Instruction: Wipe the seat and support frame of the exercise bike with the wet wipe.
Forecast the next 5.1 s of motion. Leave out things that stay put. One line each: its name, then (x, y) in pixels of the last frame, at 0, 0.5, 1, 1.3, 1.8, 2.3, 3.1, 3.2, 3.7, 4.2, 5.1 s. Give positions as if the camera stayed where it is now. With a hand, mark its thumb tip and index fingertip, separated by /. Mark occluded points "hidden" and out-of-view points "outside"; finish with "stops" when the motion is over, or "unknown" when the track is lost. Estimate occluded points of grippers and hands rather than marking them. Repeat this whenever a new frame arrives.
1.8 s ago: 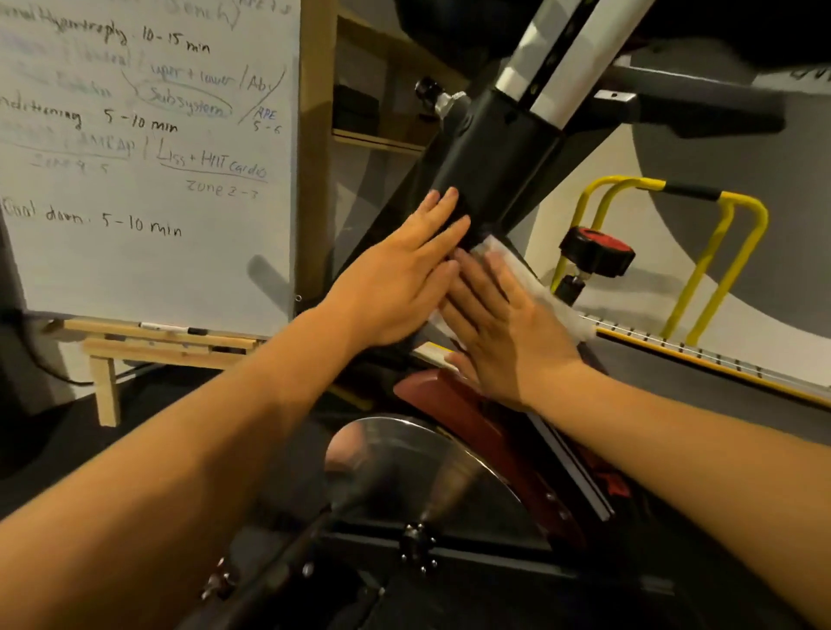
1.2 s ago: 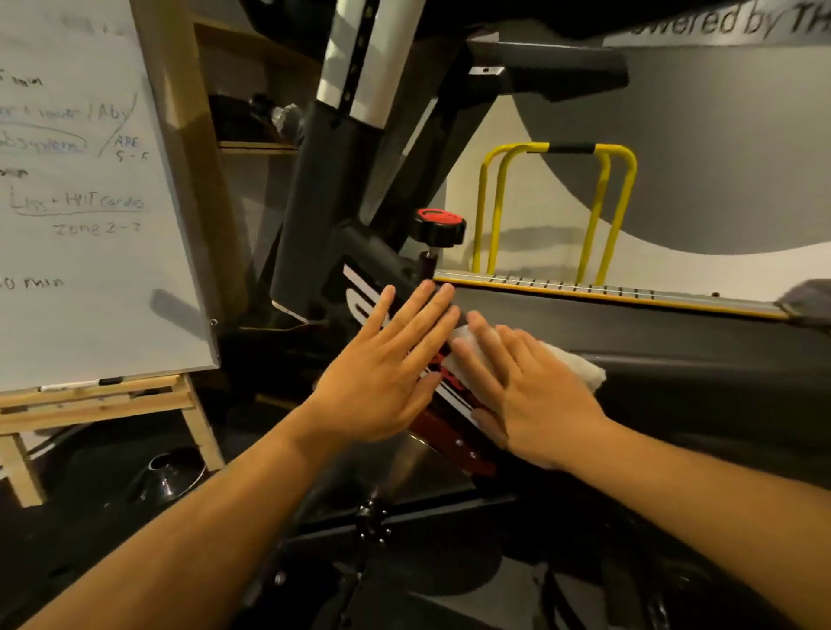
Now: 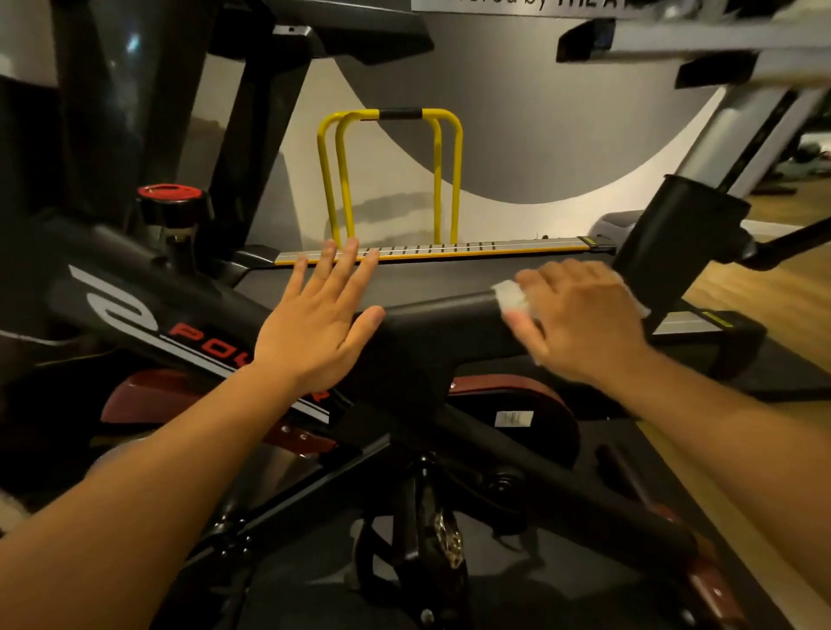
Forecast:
white wet wipe: (514, 299) (419, 325) (384, 332) (431, 329) (422, 393) (362, 383) (600, 272) (591, 319) (595, 329) (624, 285) (728, 185)
left hand: (377, 302)/(373, 245) (373, 291)/(384, 278) (376, 321)/(362, 260) (343, 376)/(327, 306) (305, 412)/(275, 342) (291, 412)/(281, 344) (540, 349)/(579, 290) (546, 338)/(581, 276) (557, 333)/(582, 265) (558, 344)/(590, 272) (561, 333)/(576, 259)
right hand: (509, 307)/(524, 283) (428, 340)/(417, 295) (398, 342)/(390, 296) (432, 318)/(432, 283) (459, 411)/(408, 412) (381, 423)/(343, 420) (595, 310)/(623, 247) (580, 342)/(622, 285) (582, 333)/(641, 301) (596, 296)/(664, 266) (743, 143)/(735, 183)

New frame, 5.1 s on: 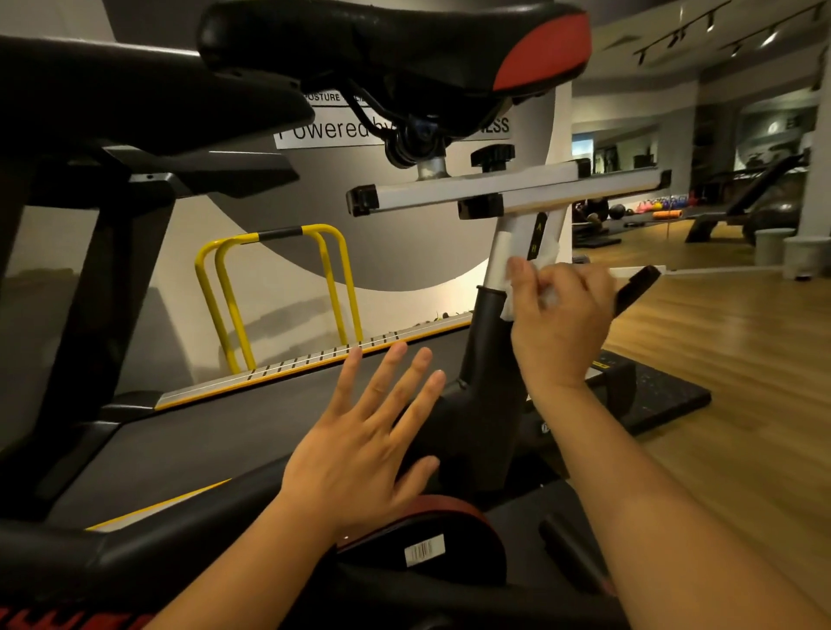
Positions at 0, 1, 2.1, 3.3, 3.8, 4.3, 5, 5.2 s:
white wet wipe: (526, 288) (492, 270) (547, 345) (462, 397) (459, 349) (464, 404) (480, 364) (491, 449)
left hand: (432, 454)/(428, 373) (435, 445)/(429, 364) (439, 436)/(419, 349) (435, 432)/(418, 357) (428, 453)/(411, 372) (428, 462)/(441, 407) (433, 463)/(428, 383) (434, 464)/(424, 381)
right hand: (522, 256)/(532, 284) (493, 323)/(481, 291) (473, 443)/(489, 387) (478, 374)/(475, 376) (488, 333)/(488, 337) (493, 390)/(518, 383) (477, 365)/(537, 346) (466, 447)/(524, 397)

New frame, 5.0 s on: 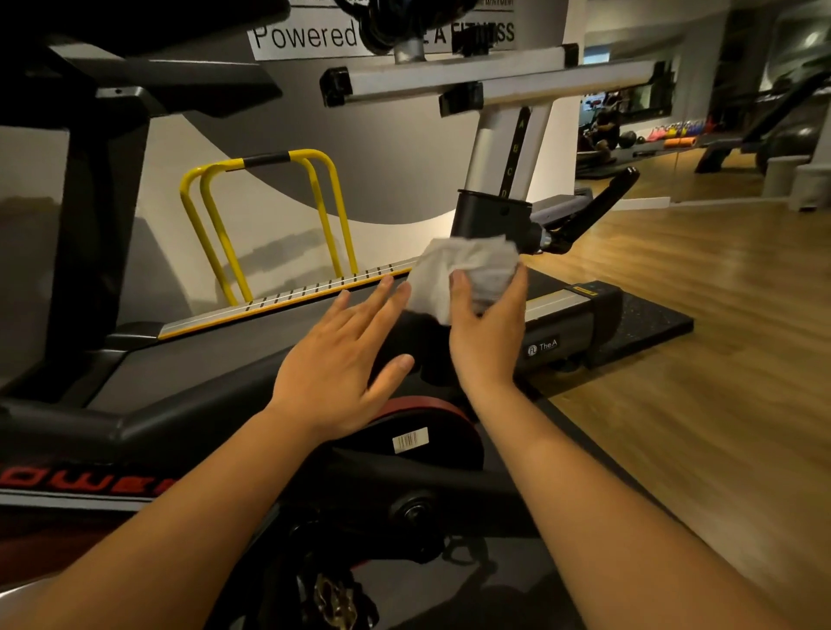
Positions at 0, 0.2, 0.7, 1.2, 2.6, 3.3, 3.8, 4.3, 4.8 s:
white wet wipe: (461, 270) (470, 350) (492, 249) (473, 116) outside outside outside outside outside
left hand: (412, 352)/(409, 282) (412, 352)/(404, 281) (417, 357)/(410, 281) (412, 341)/(403, 265) (362, 5)/outside outside outside outside outside
right hand: (457, 269)/(517, 254) (447, 348)/(502, 303) (443, 272)/(491, 199) (492, 115)/(514, 30) outside outside outside outside outside

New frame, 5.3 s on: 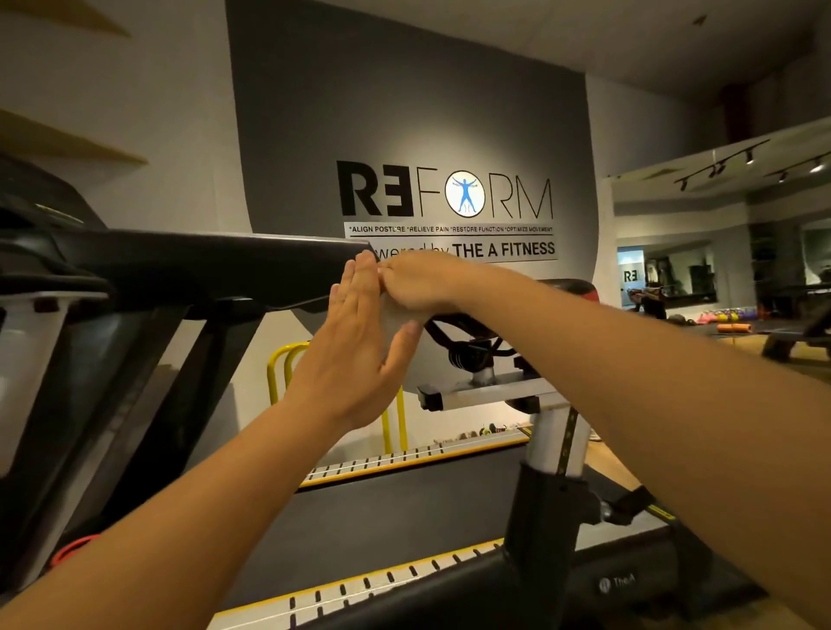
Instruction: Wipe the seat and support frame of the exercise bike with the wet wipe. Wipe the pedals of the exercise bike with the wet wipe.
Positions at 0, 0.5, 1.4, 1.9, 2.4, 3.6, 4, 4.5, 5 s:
white wet wipe: (400, 318) (528, 298) outside outside outside outside outside outside outside
left hand: (418, 312)/(366, 244) (418, 349)/(382, 280) outside outside outside outside outside outside outside
right hand: (373, 269)/(376, 295) (521, 276)/(527, 286) outside outside outside outside outside outside outside

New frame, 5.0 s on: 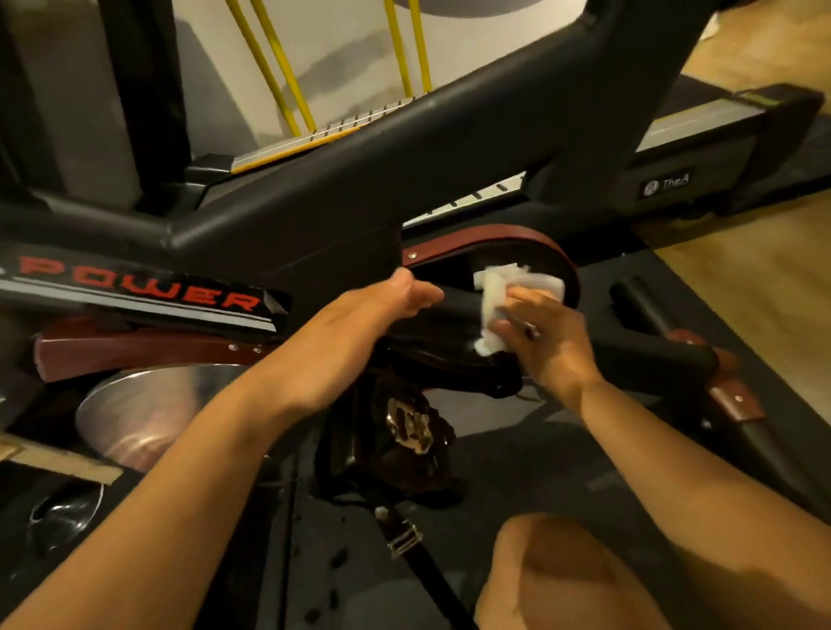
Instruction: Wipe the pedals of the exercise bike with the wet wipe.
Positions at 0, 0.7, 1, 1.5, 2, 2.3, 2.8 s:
white wet wipe: (506, 296) (557, 308) (518, 299) (549, 310) (594, 314) (568, 309) (588, 319)
left hand: (413, 268)/(455, 293) (552, 283)/(541, 283) (497, 387)/(475, 296) (482, 389)/(490, 290) (494, 387)/(530, 305) (491, 385)/(541, 303) (494, 390)/(549, 308)
right hand: (498, 322)/(496, 305) (537, 322)/(539, 307) (506, 323)/(504, 298) (525, 334)/(534, 308) (571, 331)/(576, 315) (548, 340)/(549, 318) (570, 340)/(572, 317)

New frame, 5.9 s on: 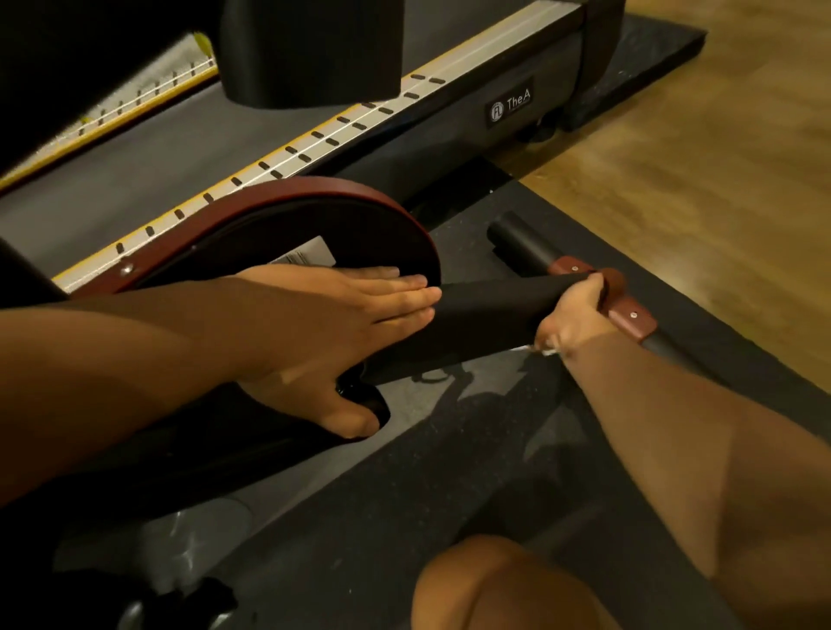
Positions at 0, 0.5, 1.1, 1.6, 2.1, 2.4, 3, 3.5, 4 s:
white wet wipe: (545, 348) (369, 354) (291, 430) (318, 442) (324, 414) (362, 378) (138, 452) (332, 373) (144, 468)
black bike pedal with strap: outside outside outside (72, 624) outside outside (77, 628) (87, 622) outside
left hand: (381, 419)/(439, 303) (391, 408)/(412, 298) outside/(121, 440) outside/(126, 468) outside/(128, 447) outside/(109, 440) outside/(132, 481) outside/(136, 452) outside
right hand: (587, 268)/(571, 313) (359, 348)/(350, 346) (311, 457)/(299, 436) (301, 466)/(271, 425) (341, 444)/(318, 400) (366, 386)/(351, 393) (119, 454)/(140, 542) (342, 385)/(327, 383) (170, 470)/(116, 491)

